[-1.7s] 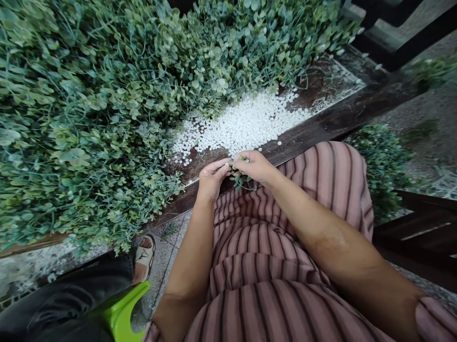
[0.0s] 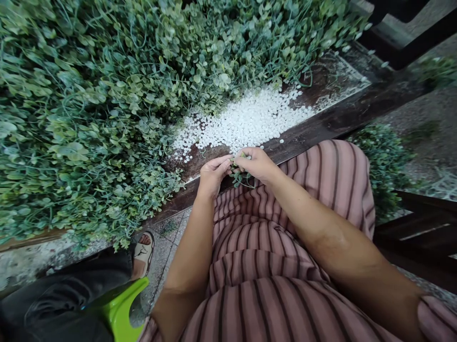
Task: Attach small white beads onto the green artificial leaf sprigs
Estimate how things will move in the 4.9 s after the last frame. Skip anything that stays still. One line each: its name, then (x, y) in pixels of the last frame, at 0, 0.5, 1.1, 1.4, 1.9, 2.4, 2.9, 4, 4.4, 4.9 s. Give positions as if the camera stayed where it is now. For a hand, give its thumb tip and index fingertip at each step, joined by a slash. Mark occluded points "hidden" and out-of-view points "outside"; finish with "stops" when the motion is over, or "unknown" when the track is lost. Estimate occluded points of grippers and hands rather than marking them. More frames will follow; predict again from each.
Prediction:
green artificial leaf sprig: (239, 176) (239, 175) (239, 176) (240, 176) (240, 175) (241, 178) (242, 179) (240, 164) (241, 176) (238, 171)
left hand: (233, 162)/(231, 157) (231, 161)/(231, 157) (232, 162)/(231, 157) (232, 161)/(232, 157) (233, 160)/(234, 156) (231, 163)/(233, 157) (231, 167)/(234, 159) (220, 168)/(221, 173) (231, 168)/(228, 169) (233, 165)/(230, 166)
right hand: (234, 162)/(238, 165) (234, 162)/(239, 165) (234, 161)/(239, 164) (235, 163)/(238, 165) (233, 162)/(236, 165) (227, 164)/(233, 167) (229, 165)/(235, 167) (235, 142)/(240, 150) (243, 160)/(239, 172) (227, 163)/(224, 166)

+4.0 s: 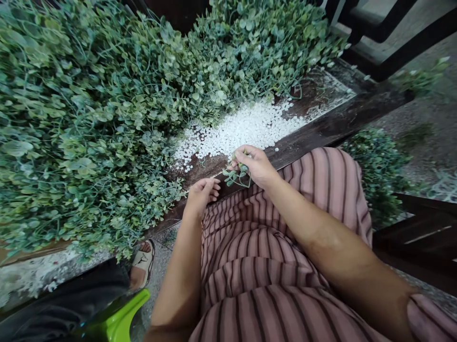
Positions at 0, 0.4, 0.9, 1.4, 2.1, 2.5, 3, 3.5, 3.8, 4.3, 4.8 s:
green artificial leaf sprig: (237, 174) (238, 185) (236, 180) (240, 179) (242, 183) (241, 185) stops
left hand: (219, 178)/(221, 182) (230, 178)/(226, 178) (231, 174)/(229, 175) (215, 161)/(214, 157) (226, 166)/(222, 166) (225, 167)/(222, 167) (223, 167)/(221, 166) (224, 167)/(221, 166) (224, 166)/(222, 166) stops
right hand: (232, 153)/(237, 160) (238, 171)/(236, 182) (226, 173)/(223, 175) (227, 162)/(234, 167) (229, 167)/(232, 174) (229, 169)/(233, 177) stops

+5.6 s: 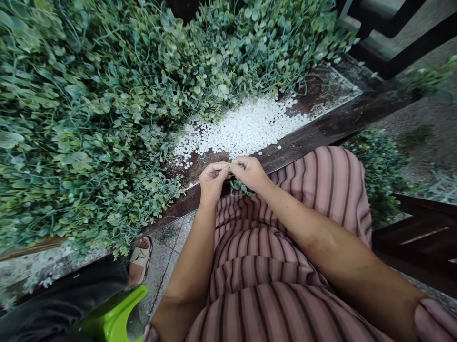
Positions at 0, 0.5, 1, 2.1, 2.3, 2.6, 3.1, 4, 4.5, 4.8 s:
green artificial leaf sprig: (239, 183) (291, 177) hidden hidden hidden hidden hidden hidden hidden hidden
green artificial leaf sprig: hidden hidden hidden hidden (221, 78) (224, 81) (260, 103) (206, 169) (204, 159) (209, 155)
left hand: (230, 167)/(226, 167) (226, 165)/(228, 164) (231, 167)/(235, 166) (231, 170)/(239, 170) (231, 170)/(239, 170) (234, 168)/(240, 169) (238, 166)/(240, 167) (210, 176)/(208, 171) (208, 163)/(206, 160) (211, 166)/(211, 167)
right hand: (231, 166)/(236, 173) (274, 141)/(276, 152) outside (235, 38)/(242, 24) (230, 76)/(243, 56) (226, 91)/(240, 83) (252, 73)/(254, 98) (213, 173)/(225, 169) (203, 148)/(212, 151) (206, 137)/(214, 137)

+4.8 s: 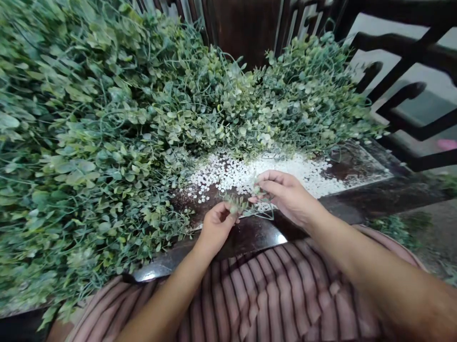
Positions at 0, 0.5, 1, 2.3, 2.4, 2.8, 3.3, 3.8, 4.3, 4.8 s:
green artificial leaf sprig: (244, 201) (238, 217) (235, 227) (237, 229) stops
left hand: (239, 212)/(238, 213) (206, 201)/(210, 197) (230, 210)/(229, 206) (233, 215)/(231, 211) (234, 216)/(232, 213) (235, 215)/(232, 212) (235, 215)/(231, 211) (235, 216)/(228, 214) (235, 217)/(227, 215) (236, 218)/(228, 220)
right hand: (253, 184)/(259, 184) (232, 210)/(240, 210) (229, 216)/(231, 217) (229, 215)/(240, 217) (229, 214)/(240, 216) (230, 215)/(241, 215) (229, 216)/(241, 216) (230, 218)/(237, 219) stops

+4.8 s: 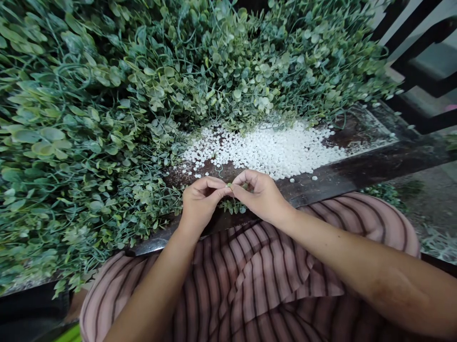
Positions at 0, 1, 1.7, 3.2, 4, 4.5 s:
green artificial leaf sprig: (233, 202) (250, 184) (240, 186) (236, 193) stops
left hand: (232, 188)/(224, 192) (243, 193)/(235, 175) (236, 185)/(232, 183) (198, 176)/(201, 177) (223, 182)/(220, 177) (226, 184)/(223, 181)
right hand: (229, 188)/(234, 191) (250, 163)/(254, 167) (245, 170)/(250, 170) (230, 178)/(236, 187) (228, 181)/(227, 189) (230, 182)/(230, 193)

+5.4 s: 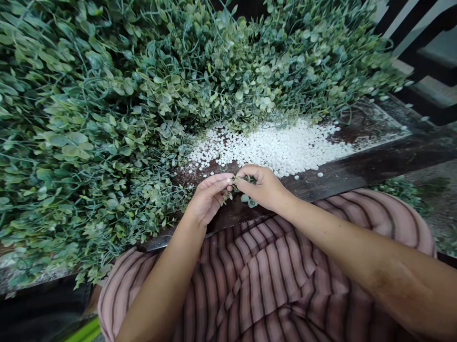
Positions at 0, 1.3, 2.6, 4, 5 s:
green artificial leaf sprig: (243, 191) (245, 176) (246, 197) (241, 203) (240, 203)
left hand: (232, 182)/(231, 178) (226, 177)/(226, 171) (212, 180)/(217, 175) (233, 183)/(229, 180) (234, 185)/(229, 185)
right hand: (235, 181)/(236, 190) (245, 157)/(248, 166) (234, 179)/(236, 187) (234, 184)/(236, 192) (234, 186)/(235, 195)

